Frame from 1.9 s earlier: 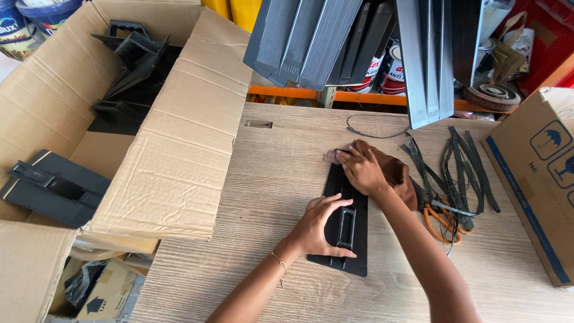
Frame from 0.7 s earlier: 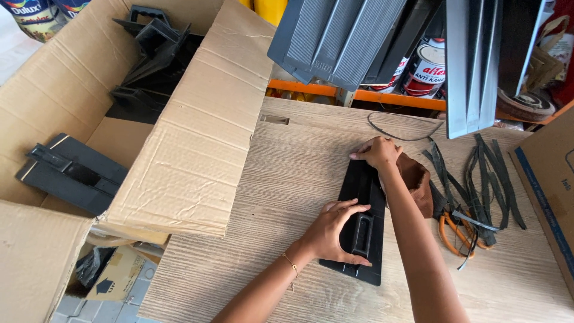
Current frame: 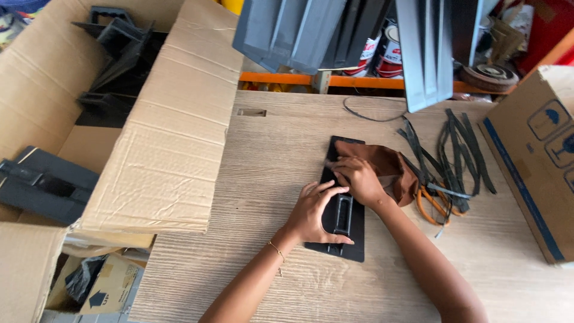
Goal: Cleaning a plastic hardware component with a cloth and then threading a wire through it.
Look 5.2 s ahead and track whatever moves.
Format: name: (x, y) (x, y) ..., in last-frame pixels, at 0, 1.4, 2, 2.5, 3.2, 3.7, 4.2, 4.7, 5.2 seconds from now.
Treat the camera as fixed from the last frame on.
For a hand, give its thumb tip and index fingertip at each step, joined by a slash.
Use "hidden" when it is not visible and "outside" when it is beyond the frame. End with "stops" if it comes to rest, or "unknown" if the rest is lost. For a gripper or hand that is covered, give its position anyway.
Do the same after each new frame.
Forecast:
black plastic trowel with handle: (340, 199) (341, 198) (342, 202) (341, 199) (326, 200) (326, 218) (323, 217) (355, 240) (358, 240)
brown cloth: (386, 170) (402, 206) (404, 230) (390, 233) (420, 219) (434, 211) (418, 225) (416, 205) (421, 210)
left hand: (349, 246)/(346, 190) (348, 244)/(345, 194) (344, 247)/(342, 198) (346, 247)/(344, 193) (346, 223)/(333, 196) (341, 225)/(343, 210) (337, 223)/(335, 203) (355, 219)/(342, 215) (374, 211)/(356, 164)
right hand: (335, 172)/(332, 171) (352, 225)/(349, 198) (352, 219)/(343, 208) (356, 286)/(349, 252) (353, 237)/(370, 210) (390, 200)/(387, 191) (351, 245)/(357, 219) (356, 198)/(355, 190) (364, 212)/(362, 206)

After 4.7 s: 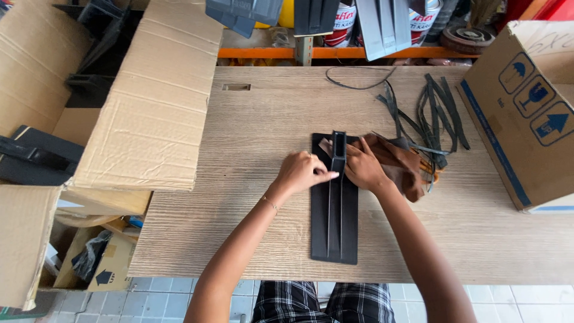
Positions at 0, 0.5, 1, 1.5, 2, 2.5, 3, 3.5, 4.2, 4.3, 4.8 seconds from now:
brown cloth: (393, 164) (398, 169) (404, 166) (395, 173) (390, 158) (395, 173) (407, 164) (398, 174) (398, 158) (398, 158) (411, 164)
left hand: (333, 177)/(323, 176) (350, 168)/(333, 127) (350, 168)/(335, 126) (349, 166)/(333, 126) (349, 167)/(334, 127) (348, 171)/(337, 130) stops
right hand: (337, 161)/(337, 155) (346, 175)/(344, 169) (354, 156)/(344, 142) (355, 195)/(344, 181) (343, 148)/(340, 138) (353, 197)/(343, 182) (362, 159)/(349, 139) (367, 201)/(345, 183) (352, 152)/(341, 138) (351, 153)/(343, 140) (364, 160)/(358, 139)

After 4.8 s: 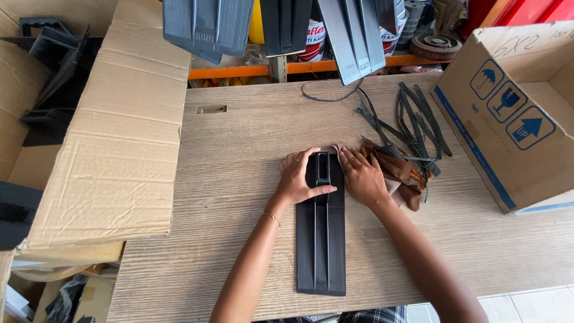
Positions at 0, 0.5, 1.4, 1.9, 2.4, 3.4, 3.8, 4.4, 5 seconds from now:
brown cloth: (395, 175) (394, 182) (384, 195) (392, 183) (386, 183) (382, 173) (394, 184) (395, 181) (392, 173)
right hand: (348, 174)/(340, 153) (353, 193)/(342, 172) (355, 229)/(337, 209) (345, 187)/(332, 166) (342, 194)/(329, 180) (336, 169)/(327, 157) (352, 199)/(340, 175) (351, 195)/(338, 176) (343, 183)/(332, 162)

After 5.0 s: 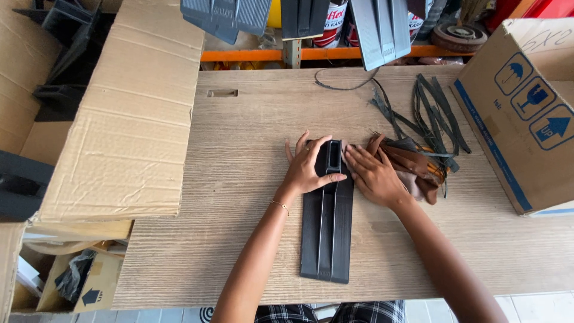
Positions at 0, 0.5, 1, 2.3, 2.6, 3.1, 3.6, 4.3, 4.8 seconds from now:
black plastic trowel with handle: (327, 210) (330, 205) (322, 175) (319, 174) (324, 175) stops
brown cloth: (405, 169) (385, 209) (388, 169) (385, 185) (390, 182) (382, 191) (386, 190) (377, 191) (374, 183)
left hand: (346, 180)/(331, 137) (344, 174)/(328, 134) (334, 143)/(314, 110) (333, 143)/(315, 109) (338, 145)/(316, 109) (337, 144)/(318, 112) (337, 146)/(319, 109) stops
right hand: (354, 176)/(344, 154) (357, 274)/(341, 248) (333, 171)/(327, 152) (334, 222)/(326, 214) (332, 202)/(322, 183) (322, 236)/(311, 227) (326, 213)/(325, 211) (316, 217)/(310, 210) (322, 204)/(305, 191)

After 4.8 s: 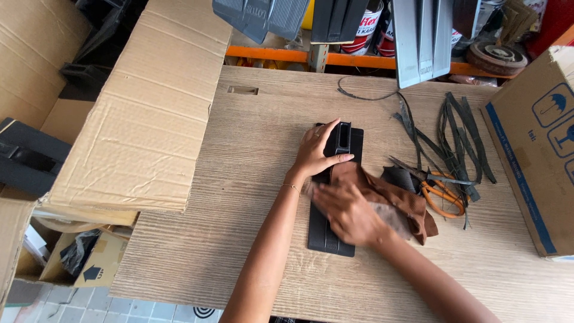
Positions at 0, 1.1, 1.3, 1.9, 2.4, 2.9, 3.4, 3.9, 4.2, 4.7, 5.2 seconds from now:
brown cloth: (387, 202) (381, 233) (395, 227) (412, 223) (415, 223) (417, 215) (419, 226) (418, 224) (419, 223) (422, 222) (425, 221)
right hand: (330, 216)/(313, 200) (321, 287)/(303, 256) (347, 268)/(326, 242) (347, 236)/(338, 219) (351, 227)/(351, 220) (343, 203)/(345, 177) (335, 207)/(343, 194) (337, 204)/(345, 193) (339, 203)/(346, 194) (342, 198)/(347, 192) (346, 193)/(348, 181)

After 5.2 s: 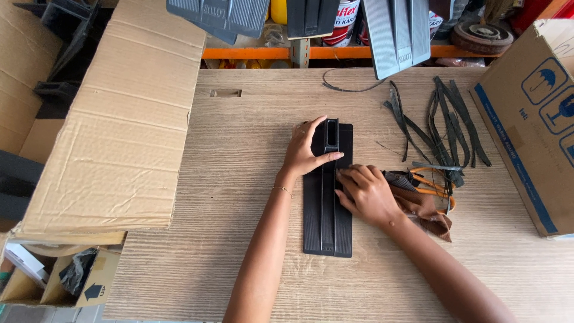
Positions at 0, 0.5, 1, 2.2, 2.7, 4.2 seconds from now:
brown cloth: (420, 212) (407, 226) (412, 210) (421, 206) (424, 207) (419, 209)
right hand: (338, 191)/(339, 177) (339, 263)/(335, 223) (330, 203)/(324, 180) (354, 184)/(342, 180) (357, 184)/(346, 172) (343, 185)/(344, 181)

